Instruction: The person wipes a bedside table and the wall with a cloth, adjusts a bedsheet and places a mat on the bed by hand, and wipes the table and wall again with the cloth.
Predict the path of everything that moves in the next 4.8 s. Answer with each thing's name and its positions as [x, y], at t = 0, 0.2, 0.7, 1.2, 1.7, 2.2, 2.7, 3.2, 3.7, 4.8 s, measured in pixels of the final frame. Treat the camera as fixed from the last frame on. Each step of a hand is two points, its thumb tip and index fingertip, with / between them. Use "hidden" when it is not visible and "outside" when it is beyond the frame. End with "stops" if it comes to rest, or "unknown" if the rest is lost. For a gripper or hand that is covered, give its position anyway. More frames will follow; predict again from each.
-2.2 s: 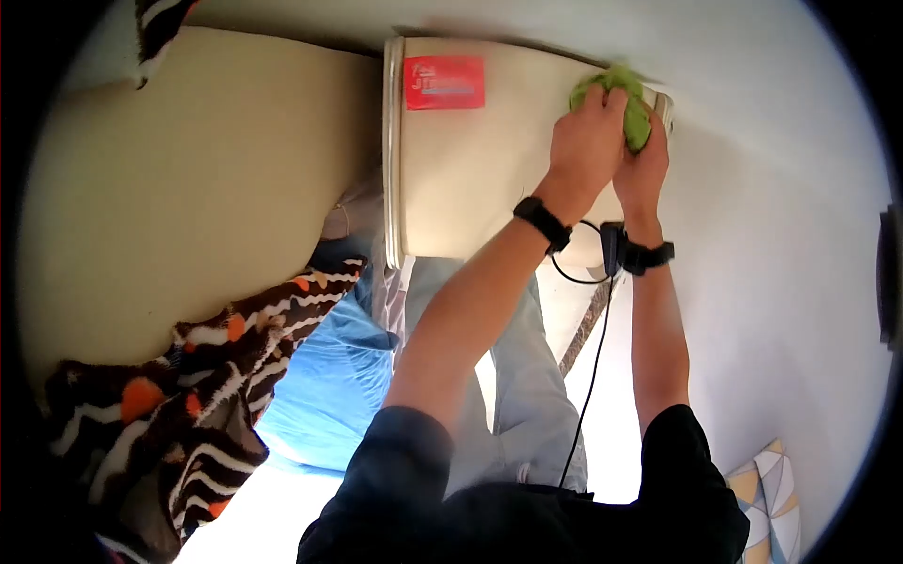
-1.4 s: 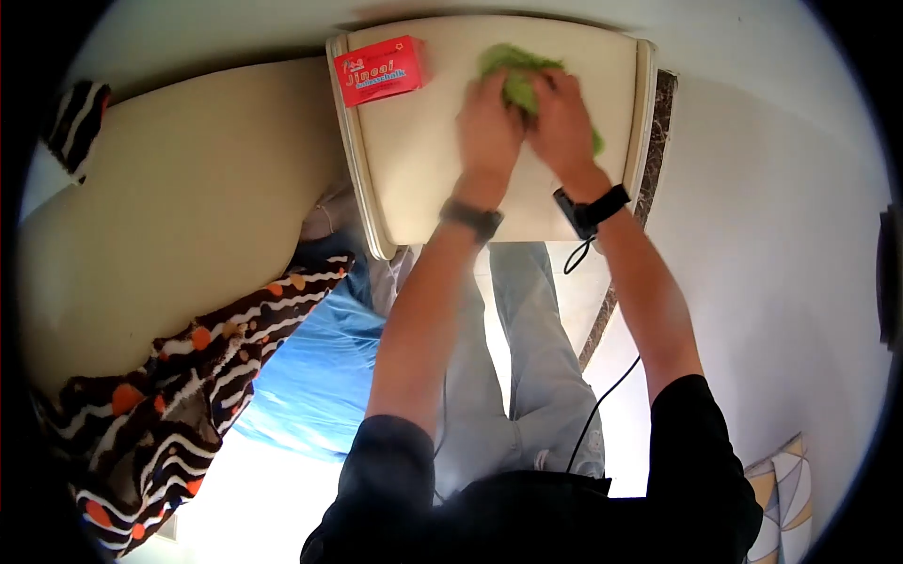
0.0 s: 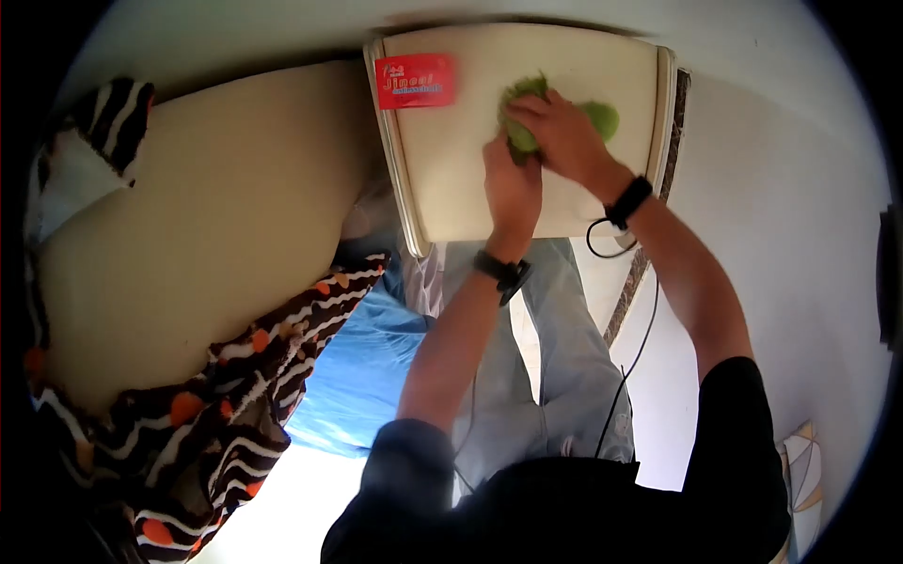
green cleaning cloth: [533, 118] [529, 206] [508, 144] [622, 231] [676, 151] [634, 209] [492, 260] [626, 480] [661, 559] outside
left hand: [530, 156]/[507, 128] [511, 235]/[492, 207] [496, 166]/[486, 136] [615, 248]/[614, 217] [662, 152]/[672, 130] [619, 219]/[631, 196] [476, 268]/[466, 250] [618, 479]/[629, 465] [667, 558]/[680, 554] outside
right hand: [537, 146]/[508, 107] [523, 232]/[504, 195] [509, 167]/[509, 132] [620, 250]/[628, 222] [670, 160]/[681, 142] [626, 226]/[642, 204] [487, 265]/[493, 250] [606, 497]/[645, 478] outside/[680, 558] outside

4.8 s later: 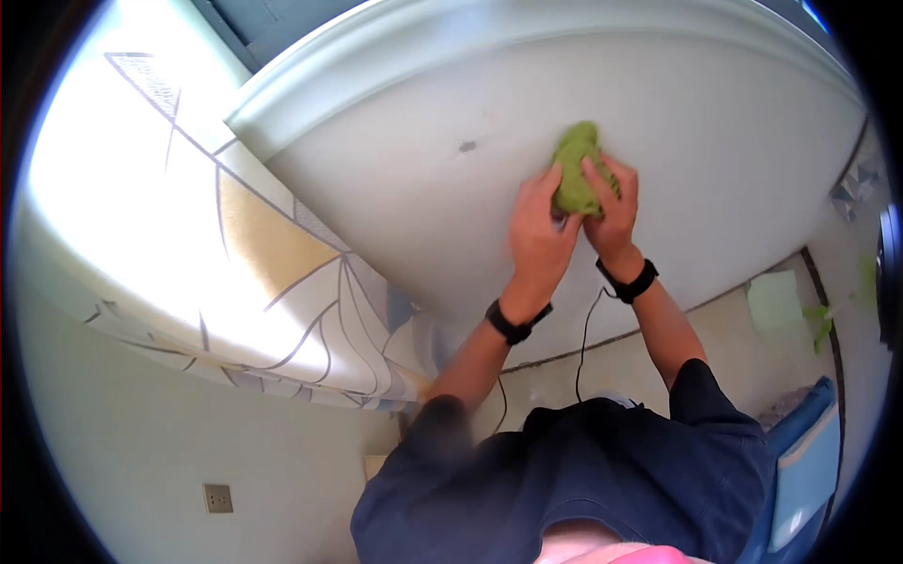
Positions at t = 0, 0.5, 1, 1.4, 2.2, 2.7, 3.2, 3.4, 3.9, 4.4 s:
green cleaning cloth: [578, 172] [610, 228] [597, 133] [611, 227] [679, 283] [685, 283] [690, 288] [670, 329] [703, 285] [726, 195]
left hand: [576, 206]/[556, 162] [607, 254]/[595, 220] [607, 153]/[576, 104] [614, 252]/[603, 214] [680, 294]/[677, 277] [688, 292]/[680, 274] [692, 299]/[687, 280] [671, 332]/[667, 319] [706, 300]/[699, 278] [730, 215]/[718, 182]
right hand: [582, 187]/[582, 158] [607, 240]/[612, 216] [598, 138]/[604, 103] [596, 242]/[606, 217] [676, 296]/[679, 280] [683, 293]/[689, 273] [687, 302]/[692, 282] [674, 340]/[669, 324] [706, 298]/[707, 277] [722, 203]/[729, 182]

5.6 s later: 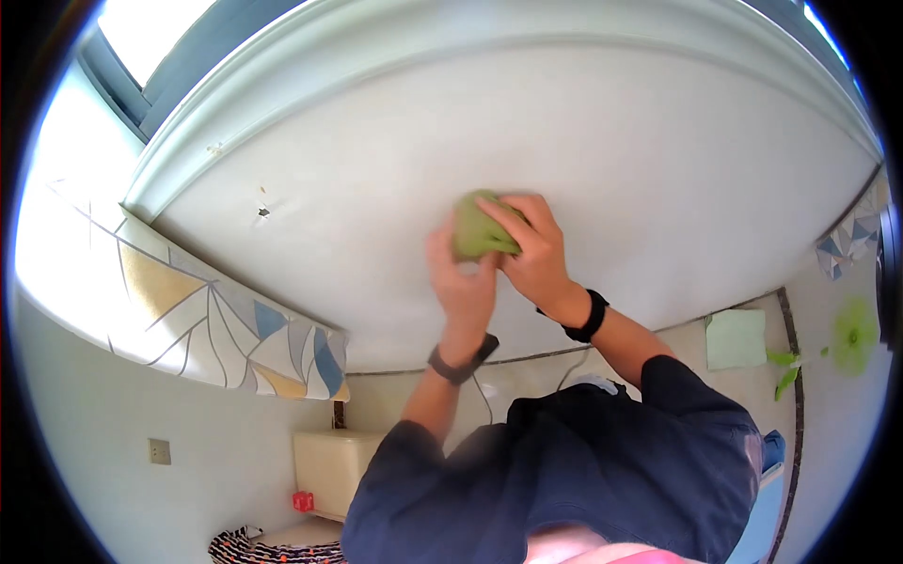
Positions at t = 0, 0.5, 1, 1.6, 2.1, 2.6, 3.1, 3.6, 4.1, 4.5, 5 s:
green cleaning cloth: [484, 226] [606, 222] [585, 181] [504, 228] [600, 205] [613, 244] [779, 205] [724, 245] [770, 170] [722, 247] [777, 206]
left hand: [497, 246]/[458, 210] [599, 243]/[596, 198] [582, 219]/[557, 161] [482, 247]/[480, 216] [576, 233]/[588, 191] [603, 259]/[600, 235] [766, 218]/[780, 194] [713, 263]/[717, 236] [753, 176]/[769, 153] [714, 260]/[718, 235] [766, 223]/[781, 193]
right hand: [495, 238]/[485, 198] [603, 236]/[621, 194] [580, 197]/[600, 156] [516, 235]/[495, 217] [590, 205]/[609, 186] [618, 251]/[619, 229] [771, 204]/[787, 190] [726, 249]/[734, 230] [768, 180]/[790, 156] [721, 253]/[729, 234] [771, 208]/[783, 192]

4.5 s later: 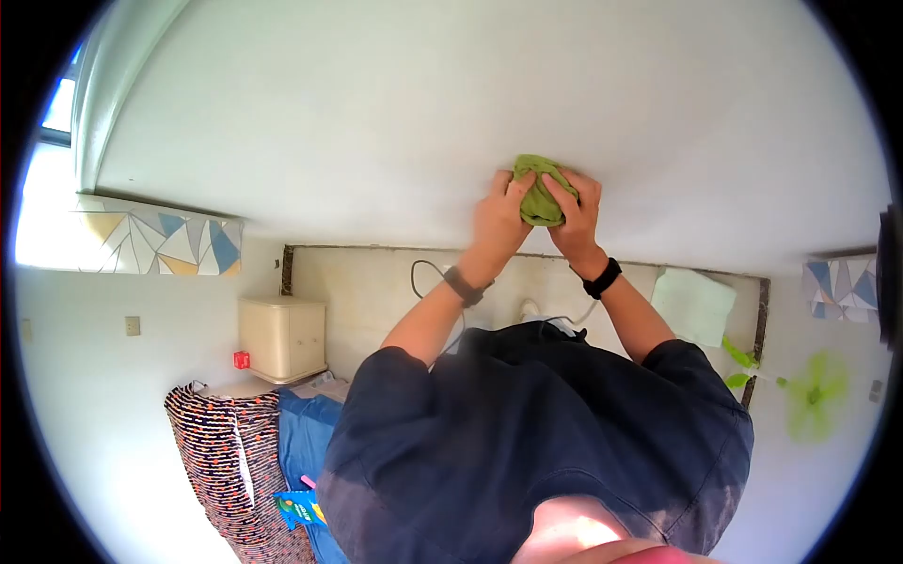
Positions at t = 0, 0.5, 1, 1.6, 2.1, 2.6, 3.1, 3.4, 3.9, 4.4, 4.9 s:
green cleaning cloth: [542, 190] [627, 151] [617, 189] outside [168, 84] [138, 79] [119, 142] [135, 102] [131, 103] [104, 164] [96, 191]
left hand: [535, 205]/[531, 172] [599, 175]/[624, 125] [601, 210]/[614, 163] unknown
right hand: [550, 199]/[543, 174] [624, 153]/[647, 128] [618, 195]/[635, 172] unknown

